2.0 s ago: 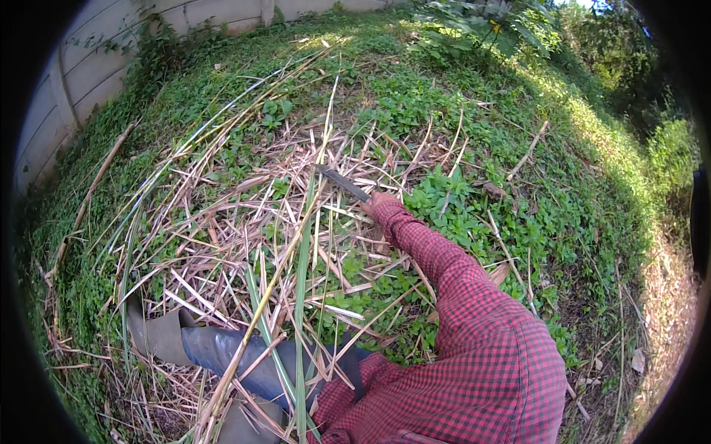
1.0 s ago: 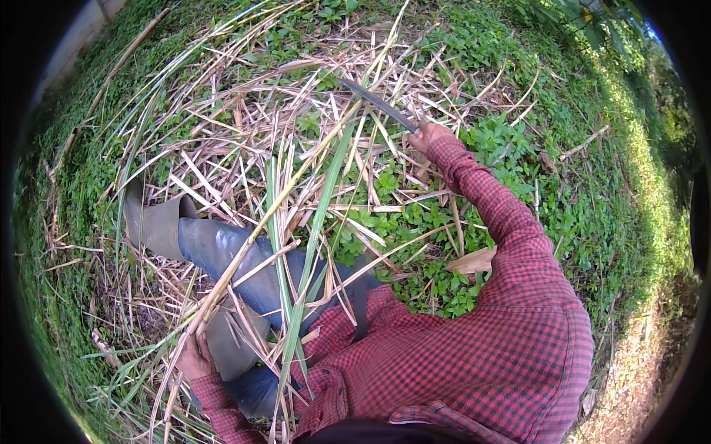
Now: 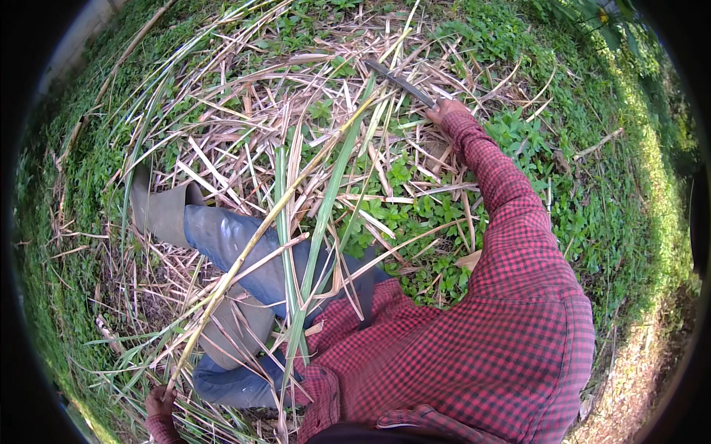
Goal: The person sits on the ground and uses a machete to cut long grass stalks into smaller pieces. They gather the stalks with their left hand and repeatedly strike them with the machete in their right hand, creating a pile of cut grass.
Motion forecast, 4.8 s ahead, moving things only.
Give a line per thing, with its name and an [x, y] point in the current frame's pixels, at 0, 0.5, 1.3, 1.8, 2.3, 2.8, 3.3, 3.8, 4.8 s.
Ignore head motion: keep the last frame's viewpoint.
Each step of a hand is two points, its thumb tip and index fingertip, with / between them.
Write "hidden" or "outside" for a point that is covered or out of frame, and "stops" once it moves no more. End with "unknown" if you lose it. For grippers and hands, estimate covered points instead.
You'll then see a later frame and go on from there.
machete with orange handle: [404, 84] [340, 133] [396, 106] [425, 87] [342, 196] [377, 113] [368, 118] [419, 86] [352, 109]
long yellowish grass stalk with dry leaves: [272, 215] [283, 201] [271, 207] [262, 228] [280, 221] [280, 218] [276, 226] [213, 191] [294, 230]
left hand: [177, 391]/[169, 389] [280, 213]/[269, 208] [172, 366]/[167, 379] [179, 377]/[176, 387] [229, 327]/[222, 330] [230, 329]/[223, 333] [207, 385]/[199, 385] [184, 375]/[174, 372] [256, 280]/[251, 309]
right hand: [428, 113]/[439, 107] [383, 161]/[394, 150] [424, 137]/[433, 134] [431, 117]/[443, 119] [399, 212]/[410, 200] [415, 148]/[423, 136] [417, 138]/[420, 124] [416, 114]/[418, 127] [393, 149]/[402, 139]

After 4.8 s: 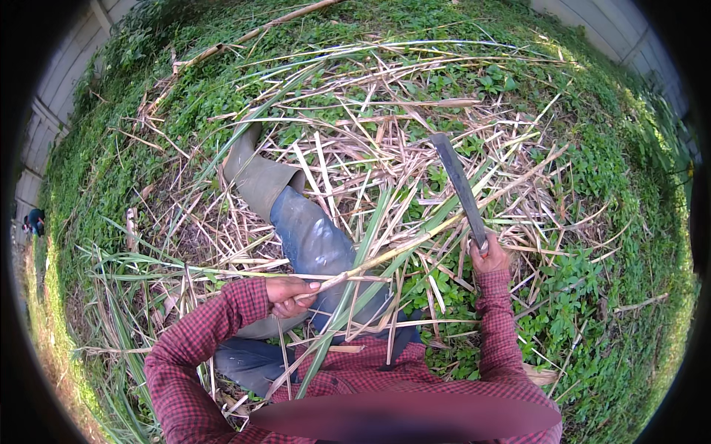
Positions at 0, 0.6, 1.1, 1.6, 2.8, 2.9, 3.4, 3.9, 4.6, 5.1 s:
machete with orange handle: [461, 189] [486, 180] [476, 198] [464, 192] [477, 102] [478, 103] [414, 219] [371, 210] [454, 182] [483, 171]
long yellowish grass stalk with dry leaves: [372, 263] [297, 275] [244, 289] [275, 278] [320, 201] [331, 174] [303, 191] [312, 202] [339, 203] [354, 212]
left hand: [316, 283]/[295, 303] [328, 271]/[320, 268] [150, 339]/[144, 341] [127, 339]/[130, 330] [134, 298]/[146, 298] [136, 292]/[149, 287] [247, 205]/[260, 202] [257, 211]/[262, 212] [227, 233]/[231, 219] [171, 278]/[174, 263]
right hand: [477, 239]/[488, 234] [475, 232]/[489, 229] [471, 230]/[483, 231] [470, 231]/[486, 230] [433, 154]/[440, 145] [433, 161]/[441, 155] [441, 276]/[457, 261] [409, 255]/[433, 241] [479, 219]/[495, 213] [500, 206]/[511, 205]

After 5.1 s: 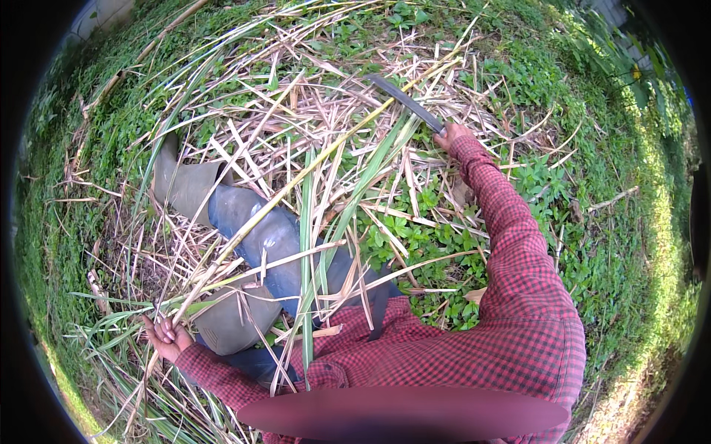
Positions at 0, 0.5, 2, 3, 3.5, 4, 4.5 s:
machete with orange handle: [411, 104] [336, 173] [439, 130] [428, 117] [327, 192] [362, 131] [386, 140]
long yellowish grass stalk with dry leaves: [291, 185] [294, 189] [300, 137] [251, 209] [272, 193] [289, 180] [295, 180]
left hand: [146, 325]/[142, 309] [157, 326]/[159, 315] [175, 338]/[159, 331] [187, 283]/[174, 266] [202, 290]/[190, 287] [210, 285]/[198, 284] [216, 284]/[204, 286]
right hand: [439, 135]/[449, 130] [391, 201]/[400, 187] [438, 173]/[445, 176] [413, 176]/[416, 179] [377, 228]/[388, 214] [400, 176]/[413, 166] [428, 181]/[438, 172]

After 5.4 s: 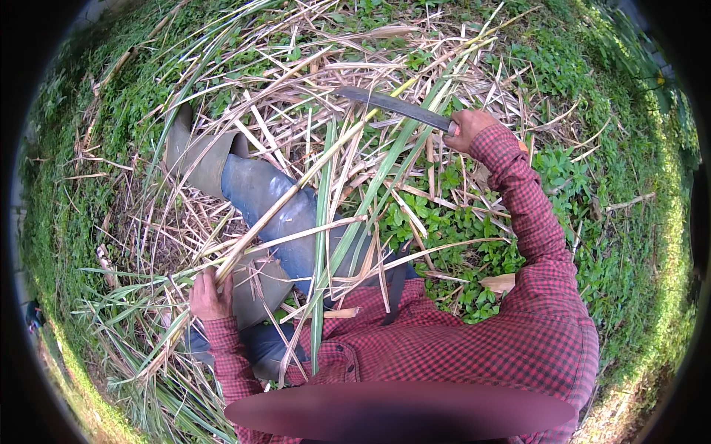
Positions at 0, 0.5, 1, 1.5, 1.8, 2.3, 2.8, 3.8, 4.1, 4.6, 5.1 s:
machete with orange handle: [402, 109] [375, 137] [397, 113] [431, 86] [489, 75] [463, 96] [480, 93] [405, 110] [408, 109] [325, 92] [194, 154]
long yellowish grass stalk with dry leaves: [308, 175] [310, 164] [315, 163] [322, 156] [330, 156] [331, 161] [327, 172] [272, 173] [260, 180] [245, 195] [237, 206]
left hand: [225, 275]/[212, 268] [218, 271]/[213, 265] [212, 269]/[216, 290] [215, 268]/[220, 286] [220, 267]/[225, 287] [226, 264]/[221, 275] [236, 262]/[230, 264] [227, 258]/[230, 246] [205, 260]/[193, 246] [190, 237]/[191, 237] [194, 235]/[194, 234]
right hand: [455, 135]/[465, 125] [428, 172]/[439, 158] [446, 150]/[456, 138] [469, 121]/[478, 111] [488, 117]/[499, 116] [482, 141]/[493, 135] [482, 134]/[492, 136] [415, 167]/[426, 167] [421, 166]/[432, 169] [357, 157]/[372, 136] [258, 165]/[262, 142]

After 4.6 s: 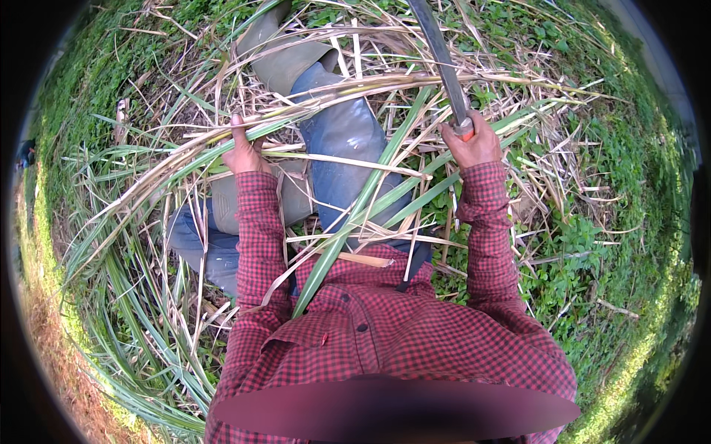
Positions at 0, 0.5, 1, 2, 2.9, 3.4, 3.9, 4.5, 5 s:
machete with orange handle: [442, 58] [287, 42] [530, 2] [390, 66] [481, 96] [505, 94] [529, 102] [512, 103] [523, 108]
long yellowish grass stalk with dry leaves: [311, 105] [299, 112] [304, 100] [373, 81] [353, 85] [358, 94] [364, 94] [327, 105] [312, 120]
left hand: [236, 117]/[233, 120] [240, 117]/[238, 119] [212, 123]/[215, 122] [286, 89]/[291, 83] [227, 117]/[238, 110] [194, 135]/[210, 131] [185, 140]/[199, 139] [174, 160]/[185, 150] [187, 178]/[199, 161]
right hand: [440, 127]/[459, 117] [344, 84]/[358, 66] [524, 46]/[540, 50] [452, 136]/[467, 124] [480, 155]/[491, 155] [505, 146]/[516, 148] [521, 151]/[532, 149] [508, 152]/[520, 156] [504, 153]/[514, 160]

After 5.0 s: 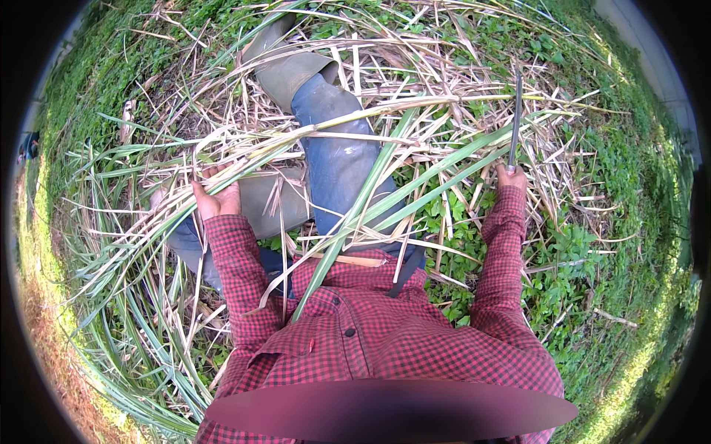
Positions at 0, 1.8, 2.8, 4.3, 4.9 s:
machete with orange handle: [517, 120] [429, 116] [416, 120] [368, 94] [415, 107]
long yellowish grass stalk with dry leaves: [311, 130] [285, 109] [299, 123] [357, 94] [443, 89]
left hand: [189, 180]/[202, 165] [230, 139]/[228, 149] [247, 152]/[252, 154] [265, 142]/[266, 114] [285, 123]/[283, 109]
right hand: [498, 164]/[508, 171] [451, 186]/[461, 167] [456, 185]/[466, 164] [421, 146]/[436, 136] [477, 156]/[486, 151]

